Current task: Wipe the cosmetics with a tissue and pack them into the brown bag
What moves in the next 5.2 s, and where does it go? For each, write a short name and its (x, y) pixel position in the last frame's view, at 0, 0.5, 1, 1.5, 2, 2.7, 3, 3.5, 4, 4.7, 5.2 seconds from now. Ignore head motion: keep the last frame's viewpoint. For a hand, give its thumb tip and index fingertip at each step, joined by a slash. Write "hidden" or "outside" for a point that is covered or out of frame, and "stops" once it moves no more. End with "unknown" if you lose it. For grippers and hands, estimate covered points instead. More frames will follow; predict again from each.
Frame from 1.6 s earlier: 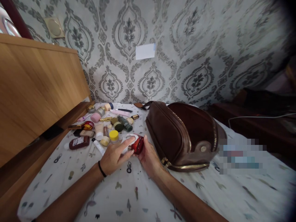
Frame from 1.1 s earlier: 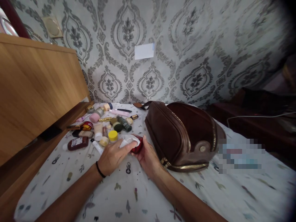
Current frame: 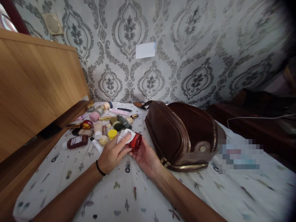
left hand: (129, 148)/(131, 134) (130, 149)/(130, 133) (127, 145)/(128, 132) (125, 143)/(131, 136) (127, 143)/(126, 132) (127, 143)/(127, 139) (127, 143)/(126, 133) (127, 143)/(126, 141) (126, 144)/(129, 140) (126, 142)/(127, 139) (128, 144)/(127, 138)

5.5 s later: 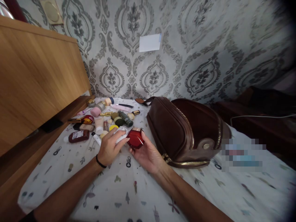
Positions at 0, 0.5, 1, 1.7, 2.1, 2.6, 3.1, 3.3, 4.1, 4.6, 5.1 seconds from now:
red jar with rose-gold lid: (136, 138) (135, 135) (135, 134) (135, 137) (135, 137) (137, 134) (137, 133) (136, 134) (133, 137) (125, 145) (130, 140)
white tissue: (121, 134) (123, 134) (121, 134) (128, 131) (124, 132) (125, 136) (127, 144) (127, 144) (124, 134) (118, 137) (119, 141)
left hand: (127, 137)/(127, 135) (131, 142)/(129, 129) (128, 136)/(127, 135) (126, 139)/(133, 133) (121, 134)/(128, 138) (126, 136)/(128, 132) (131, 141)/(129, 144) (131, 141)/(130, 143) (126, 136)/(129, 129) (124, 131)/(126, 132) (120, 131)/(126, 129)
right hand: (140, 131)/(135, 130) (142, 129)/(135, 129) (141, 130)/(134, 128) (138, 132)/(134, 131) (139, 130)/(133, 131) (144, 128)/(135, 133) (141, 131)/(140, 133) (142, 130)/(141, 132) (130, 141)/(134, 132) (124, 152)/(123, 136) (122, 151)/(129, 132)

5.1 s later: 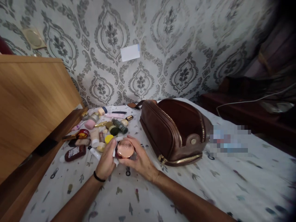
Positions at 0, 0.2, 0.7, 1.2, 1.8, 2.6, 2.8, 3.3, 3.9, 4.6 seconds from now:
red jar with rose-gold lid: (124, 149) (128, 148) (131, 143) (130, 146) (129, 150) (126, 151) (126, 152) (130, 149) (126, 149) (129, 143)
white tissue: (115, 151) (118, 145) (122, 143) (121, 144) (120, 147) (117, 149) (116, 149) (121, 144) (119, 142) (114, 147)
left hand: (115, 141)/(121, 138) (118, 143)/(122, 136) (123, 148)/(121, 134) (127, 152)/(122, 136) (127, 156)/(126, 142) (126, 158)/(122, 142) (126, 155)/(121, 142) (125, 155)/(127, 141) (123, 150)/(124, 138) (121, 145)/(120, 142)
right hand: (118, 162)/(122, 141) (120, 156)/(126, 140) (123, 150)/(128, 134) (128, 154)/(130, 131) (127, 157)/(127, 133) (125, 159)/(123, 137) (125, 159)/(122, 139) (125, 158)/(127, 133) (128, 142)/(123, 146) (123, 156)/(125, 137)

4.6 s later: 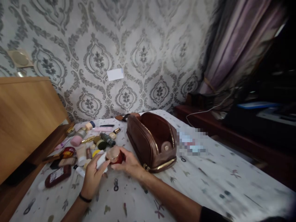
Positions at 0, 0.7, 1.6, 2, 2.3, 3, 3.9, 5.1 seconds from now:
red jar with rose-gold lid: (116, 155) (153, 123) (153, 134) (155, 117) (147, 119) hidden hidden hidden
white tissue: (102, 162) (110, 171) (108, 173) stops
brown leather cosmetic bag: (151, 141) (151, 141) (151, 141) (157, 138) (156, 140) (157, 140) (156, 140) (160, 139)
left hand: (109, 159)/(108, 155) (111, 164)/(114, 164) (156, 137)/(151, 128) (158, 117)/(151, 115) (148, 124)/(145, 121) (142, 130)/(142, 126) (143, 135)/(144, 128) (176, 128)/(175, 130)
right hand: (111, 169)/(112, 149) (147, 135)/(149, 119) (152, 144)/(156, 120) (147, 148)/(145, 129) (148, 148)/(147, 131) (154, 154)/(150, 137) stops

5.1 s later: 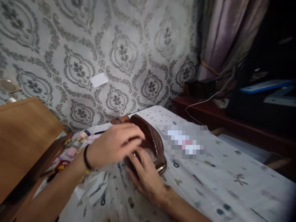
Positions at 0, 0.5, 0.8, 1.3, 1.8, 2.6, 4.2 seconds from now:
white tissue: (96, 187) (96, 187) (96, 187) hidden hidden (98, 179) (93, 186)
dark gray jar with gold lid: (77, 144) (77, 144) (77, 144) (77, 144) (77, 144) (77, 144) (71, 138)
brown leather cosmetic bag: (143, 145) (134, 147) stops
right hand: (131, 166)/(125, 149) (111, 196)/(101, 195) (98, 189)/(93, 189) (92, 177)/(87, 174) (96, 178)/(90, 174) (98, 167)/(96, 165) (96, 162)/(97, 163)

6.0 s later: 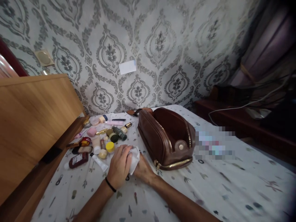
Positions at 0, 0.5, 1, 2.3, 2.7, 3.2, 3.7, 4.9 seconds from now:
white tissue: (134, 158) (128, 155) (124, 153) (126, 159) (119, 159) (117, 157) (121, 154) (124, 157)
dark gray jar with gold lid: hidden (132, 161) (131, 155) hidden (125, 163) (127, 155) (130, 151) (131, 152)
left hand: (130, 154)/(134, 148) (128, 148)/(129, 153) (123, 148)/(128, 150) (126, 153)/(124, 152) (119, 149)/(119, 152) (119, 153)/(122, 146) (125, 155)/(123, 139) (128, 155)/(125, 145)
right hand: (125, 162)/(126, 152) (127, 166)/(126, 154) (125, 163)/(127, 151) (129, 163)/(125, 150) (131, 167)/(121, 152) (123, 164)/(127, 148) (127, 159)/(130, 146) (128, 158)/(130, 146)

